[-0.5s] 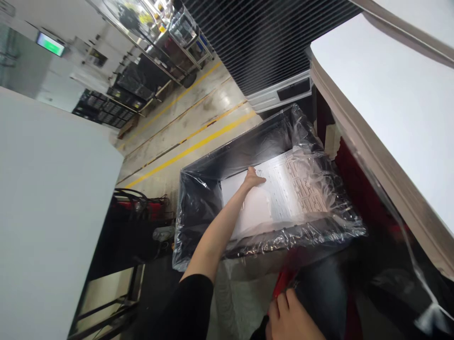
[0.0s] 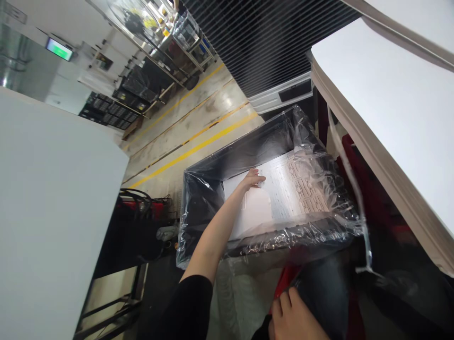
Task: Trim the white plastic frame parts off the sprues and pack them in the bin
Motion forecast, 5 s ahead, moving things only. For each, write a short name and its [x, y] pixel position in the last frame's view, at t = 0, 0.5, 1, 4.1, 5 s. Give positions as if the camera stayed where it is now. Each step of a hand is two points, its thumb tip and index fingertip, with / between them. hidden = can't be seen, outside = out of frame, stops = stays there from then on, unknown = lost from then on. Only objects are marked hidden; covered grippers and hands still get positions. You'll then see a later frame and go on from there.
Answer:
white plastic frame part: [260, 178] [263, 179] [263, 179] [265, 216] [260, 189]
left hand: [264, 173]/[261, 173] [267, 172]/[264, 172] [268, 171]/[265, 171] [267, 216]/[262, 211] [262, 193]/[257, 183]

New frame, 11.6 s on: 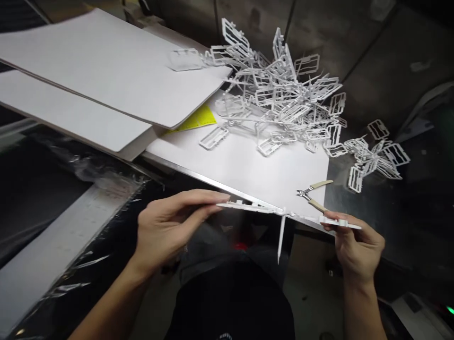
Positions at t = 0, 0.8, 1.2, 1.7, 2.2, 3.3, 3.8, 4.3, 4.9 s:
beige-handled cutters: [312, 194] [312, 195] [301, 217] [297, 213] [299, 214] [275, 173] [375, 198] [325, 202] [316, 202]
white plastic frame part: [241, 206] [232, 197] [249, 191] [257, 196] [267, 203] [253, 181] [247, 180] hidden hidden
white plastic frame part: [338, 223] [300, 178] [319, 170] [328, 176] [332, 183] [314, 174] [301, 211] [282, 181] [289, 188]
white plastic sprue runner: [284, 214] [269, 186] [284, 181] [292, 186] [298, 191] [269, 169] [333, 211] [314, 172] [319, 183]
left hand: [219, 204]/[222, 200] [235, 209]/[232, 184] [248, 204]/[248, 180] [253, 209]/[256, 184] [262, 214]/[267, 191] [256, 189]/[253, 162] [301, 232]/[316, 196] [285, 195]/[285, 169] [287, 198]/[293, 176]
right hand: [336, 224]/[335, 221] [317, 207]/[314, 188] [297, 224]/[293, 221] [290, 220]/[283, 218] [291, 219]/[286, 221] [294, 175]/[282, 175] [339, 210]/[356, 205] [321, 210]/[313, 205] [311, 209]/[303, 206]

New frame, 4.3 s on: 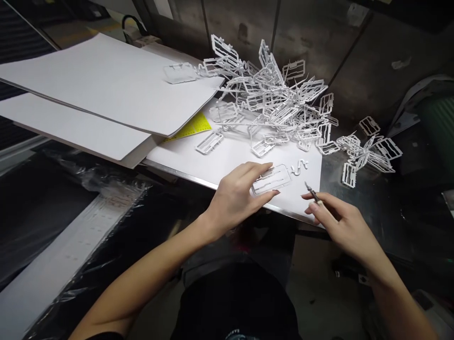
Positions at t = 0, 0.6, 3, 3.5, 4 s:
white plastic frame part: hidden hidden hidden [241, 210] [227, 221]
white plastic frame part: [271, 178] [277, 184] hidden [243, 205] [235, 216]
white plastic sprue runner: [299, 168] [305, 178] hidden hidden hidden
left hand: [275, 191]/[272, 166] [276, 194]/[280, 172] unknown

